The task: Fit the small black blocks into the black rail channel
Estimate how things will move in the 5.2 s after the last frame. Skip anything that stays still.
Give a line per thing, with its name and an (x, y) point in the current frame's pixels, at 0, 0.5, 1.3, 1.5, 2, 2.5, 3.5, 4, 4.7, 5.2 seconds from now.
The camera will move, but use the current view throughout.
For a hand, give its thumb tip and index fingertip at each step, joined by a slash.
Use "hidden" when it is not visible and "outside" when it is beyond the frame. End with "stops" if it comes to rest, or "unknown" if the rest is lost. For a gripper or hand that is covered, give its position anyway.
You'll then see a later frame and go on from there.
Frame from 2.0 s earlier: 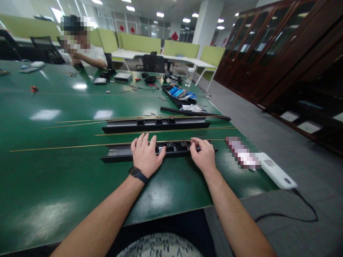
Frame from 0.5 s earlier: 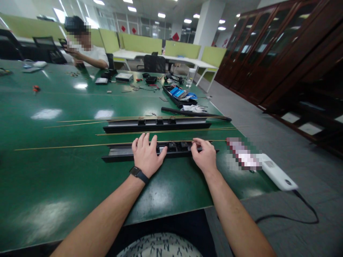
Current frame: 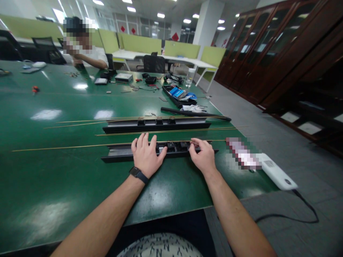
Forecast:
right hand: (192, 145)/(190, 140) (193, 145)/(191, 140) (194, 144)/(191, 140) (193, 145)/(191, 141) (193, 144)/(191, 140) (188, 147)/(191, 140) (176, 146)/(186, 140) (176, 146)/(186, 140) (182, 143)/(186, 140) (188, 141)/(187, 141)

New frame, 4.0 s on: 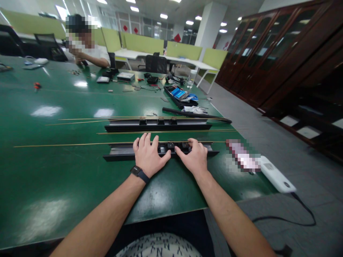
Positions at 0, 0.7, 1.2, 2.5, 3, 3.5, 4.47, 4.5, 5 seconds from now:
long thin brass rod: (120, 143) (119, 143) (119, 144) (124, 144) (125, 144) stops
right hand: (177, 146)/(187, 141) (183, 144)/(187, 141) (190, 142)/(188, 141) (195, 141)/(194, 142) stops

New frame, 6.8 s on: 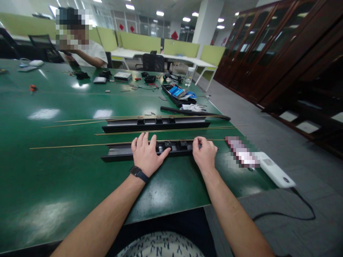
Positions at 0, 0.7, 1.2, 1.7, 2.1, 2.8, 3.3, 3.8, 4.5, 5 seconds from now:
long thin brass rod: (128, 143) (130, 143) (132, 143) (134, 143) (134, 143) (137, 143) (140, 143) (142, 142) (145, 142) (148, 142)

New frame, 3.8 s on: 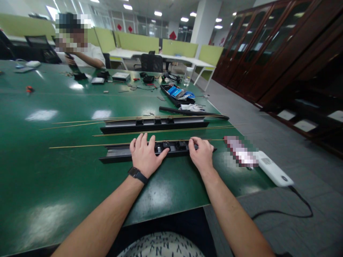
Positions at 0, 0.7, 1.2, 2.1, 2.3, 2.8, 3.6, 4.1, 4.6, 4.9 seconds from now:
long thin brass rod: (141, 143) (144, 143) (147, 143) (150, 142) (152, 142) (152, 142) (155, 142) (157, 142) stops

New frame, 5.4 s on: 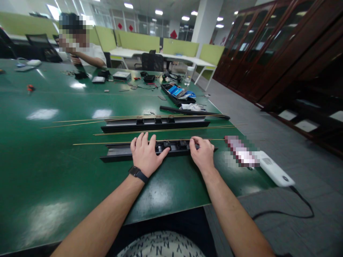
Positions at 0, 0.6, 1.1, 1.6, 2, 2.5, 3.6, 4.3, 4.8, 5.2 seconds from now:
long thin brass rod: (162, 141) (166, 141) (168, 141) (171, 141) (171, 140) (173, 140) (175, 140) (176, 140) (176, 140) (179, 140)

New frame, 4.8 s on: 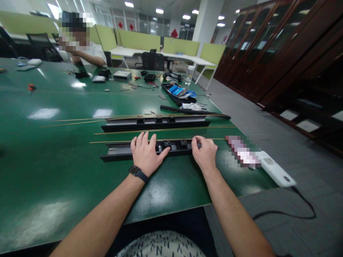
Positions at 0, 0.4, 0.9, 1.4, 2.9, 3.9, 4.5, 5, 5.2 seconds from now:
long thin brass rod: (176, 140) (180, 140) (179, 139) (182, 139) (184, 139) (179, 139) (175, 139) (169, 140) (169, 140)

